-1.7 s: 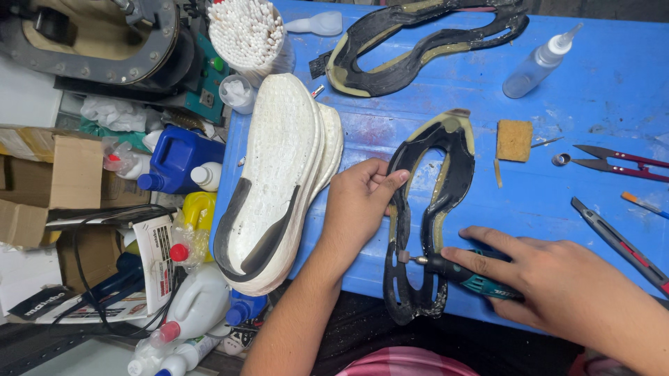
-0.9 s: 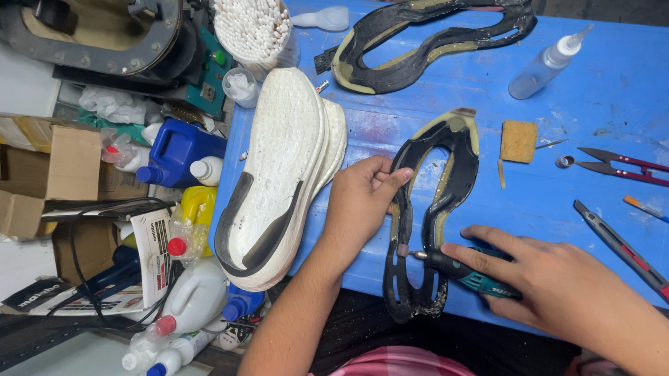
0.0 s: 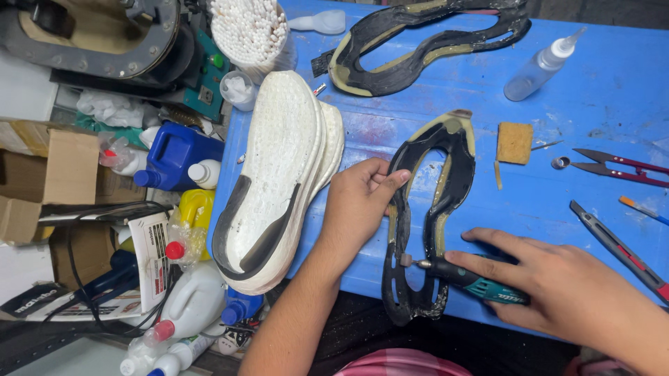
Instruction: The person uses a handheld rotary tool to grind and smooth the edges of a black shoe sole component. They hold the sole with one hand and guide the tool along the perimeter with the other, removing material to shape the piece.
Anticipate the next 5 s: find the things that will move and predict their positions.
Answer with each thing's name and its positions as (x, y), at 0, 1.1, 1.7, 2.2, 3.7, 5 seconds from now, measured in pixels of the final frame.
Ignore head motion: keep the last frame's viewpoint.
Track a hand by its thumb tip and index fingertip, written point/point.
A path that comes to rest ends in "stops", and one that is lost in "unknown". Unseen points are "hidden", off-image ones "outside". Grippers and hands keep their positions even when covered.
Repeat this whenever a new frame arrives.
teal and black rotary tool: (489, 283) (518, 249) (530, 243) (527, 244) (525, 245) (516, 232)
left hand: (407, 173)/(404, 178) (431, 166)/(449, 125) (444, 192)/(458, 157) (441, 191)/(453, 163) (443, 188)/(439, 114) (437, 160)/(417, 129)
right hand: (497, 310)/(448, 252) (523, 279)/(500, 209) (529, 271)/(501, 199) (532, 270)/(494, 202) (532, 273)/(490, 204) (535, 258)/(480, 198)

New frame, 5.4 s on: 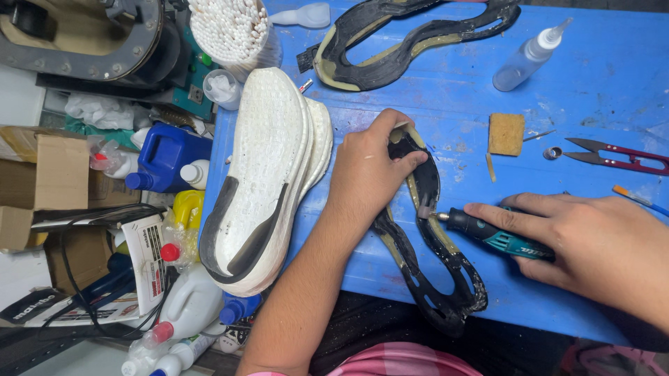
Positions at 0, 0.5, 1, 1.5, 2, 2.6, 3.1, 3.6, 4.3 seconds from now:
left hand: (426, 158)/(407, 128) (426, 158)/(408, 127) (426, 158)/(409, 128) (428, 159)/(410, 127) (427, 159)/(410, 129) (429, 159)/(411, 127) (433, 160)/(421, 126) stops

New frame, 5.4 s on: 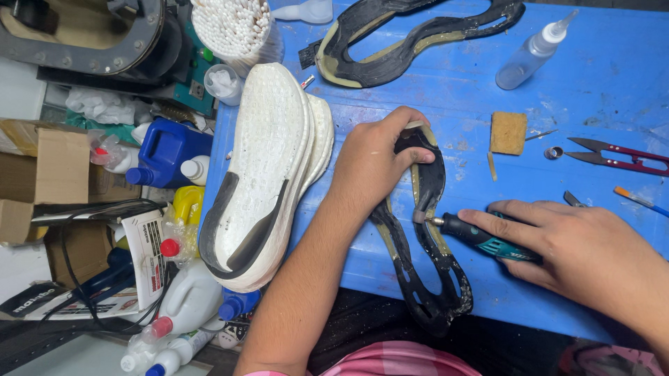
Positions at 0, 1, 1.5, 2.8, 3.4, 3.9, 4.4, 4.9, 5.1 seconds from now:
black and olive cut-out shoe sole: (420, 220) (423, 215) (429, 214) (422, 199) (410, 201) stops
teal and black rotary tool: (499, 240) (523, 243) (511, 239) (501, 226) (488, 245) (482, 245) (478, 246) (475, 251) (475, 254)
left hand: (433, 156)/(423, 125) (430, 140)/(419, 98) (425, 230)/(414, 229) (402, 231)/(409, 191) (395, 235)/(384, 211) (398, 234)/(379, 225) (396, 234)/(375, 229) stops
right hand: (510, 268)/(461, 212) (521, 275)/(491, 207) (502, 265)/(477, 200) (486, 235)/(475, 179) (483, 274)/(471, 211) (476, 271)/(465, 211) (473, 273)/(460, 214) (471, 274)/(455, 216) (472, 278)/(452, 219)

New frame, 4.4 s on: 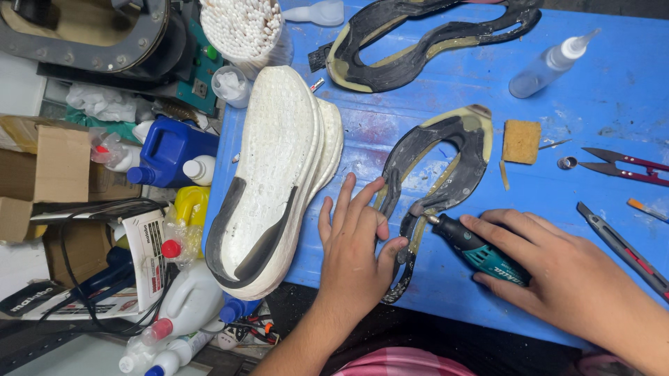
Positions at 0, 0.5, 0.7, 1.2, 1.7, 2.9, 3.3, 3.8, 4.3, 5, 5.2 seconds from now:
teal and black rotary tool: (485, 256) (482, 261) (482, 264) (484, 257) (479, 270) (482, 267) (484, 269) (481, 268) (481, 274) (488, 266) (487, 271)
left hand: (403, 242)/(383, 236) (403, 243)/(381, 237) (403, 244)/(381, 239) (409, 265)/(382, 244) (410, 265)/(381, 247) (411, 268)/(381, 248) (412, 266)/(383, 243) (414, 268)/(394, 200) (414, 269)/(393, 197) (407, 277)/(407, 215) (404, 277)/(408, 213)
right hand: (480, 282)/(467, 222) (478, 284)/(463, 224) (478, 287)/(460, 228) (478, 284)/(465, 223) (482, 293)/(455, 231) (487, 297)/(457, 234) (489, 297)/(457, 235) (484, 298)/(454, 235) (488, 302)/(449, 242) (494, 293)/(464, 232) (494, 301)/(460, 239)

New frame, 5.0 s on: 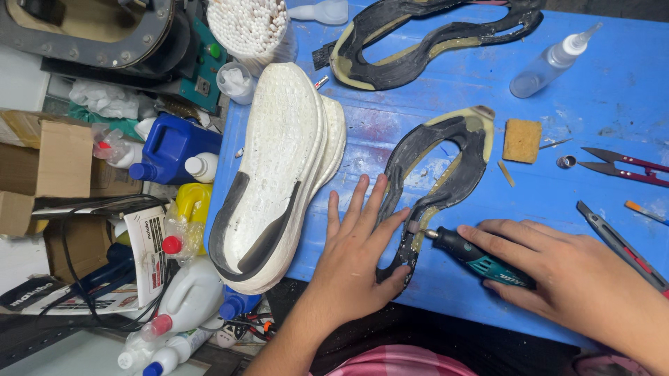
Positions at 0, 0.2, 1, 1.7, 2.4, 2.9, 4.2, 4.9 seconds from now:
black and olive cut-out shoe sole: (420, 205) (420, 205) (419, 205) (420, 204) (427, 192) (435, 177) stops
teal and black rotary tool: (487, 263) (487, 268) (483, 277) (482, 280) (493, 267) (491, 265) (494, 258) (496, 251)
left hand: (407, 274)/(407, 212) (404, 274)/(408, 210) (403, 276)/(396, 194) (405, 275)/(395, 190) (407, 296)/(386, 214) (415, 282)/(389, 201) (415, 283)/(389, 205) (415, 283)/(391, 207)
right hand: (494, 290)/(464, 230) (494, 298)/(460, 237) (490, 303)/(456, 243) (490, 308)/(454, 246) (498, 296)/(469, 231) (497, 293)/(469, 229) (500, 286)/(475, 225) (502, 281)/(479, 217)

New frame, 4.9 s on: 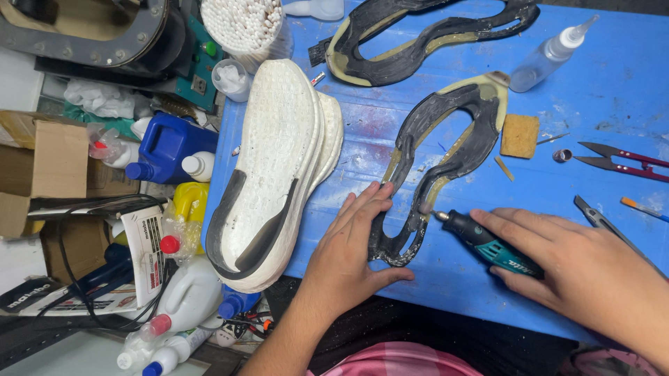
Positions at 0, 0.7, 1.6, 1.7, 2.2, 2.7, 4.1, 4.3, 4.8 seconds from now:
teal and black rotary tool: (495, 248) (489, 258) (494, 267) (495, 266) (492, 266) (491, 263) (543, 240) stops
left hand: (415, 280)/(390, 204) (415, 281)/(392, 208) (416, 281)/(393, 209) (416, 281)/(394, 210) (416, 280)/(393, 210) (416, 281)/(397, 207) (447, 205)/(427, 162) (446, 209)/(424, 142) (431, 172)/(426, 156)
right hand: (501, 277)/(478, 213) (499, 287)/(467, 222) (508, 295)/(473, 230) (509, 294)/(474, 230) (504, 294)/(470, 231) (501, 293)/(469, 231) (538, 251)/(522, 187) (535, 250)/(520, 187) (537, 261)/(524, 192)

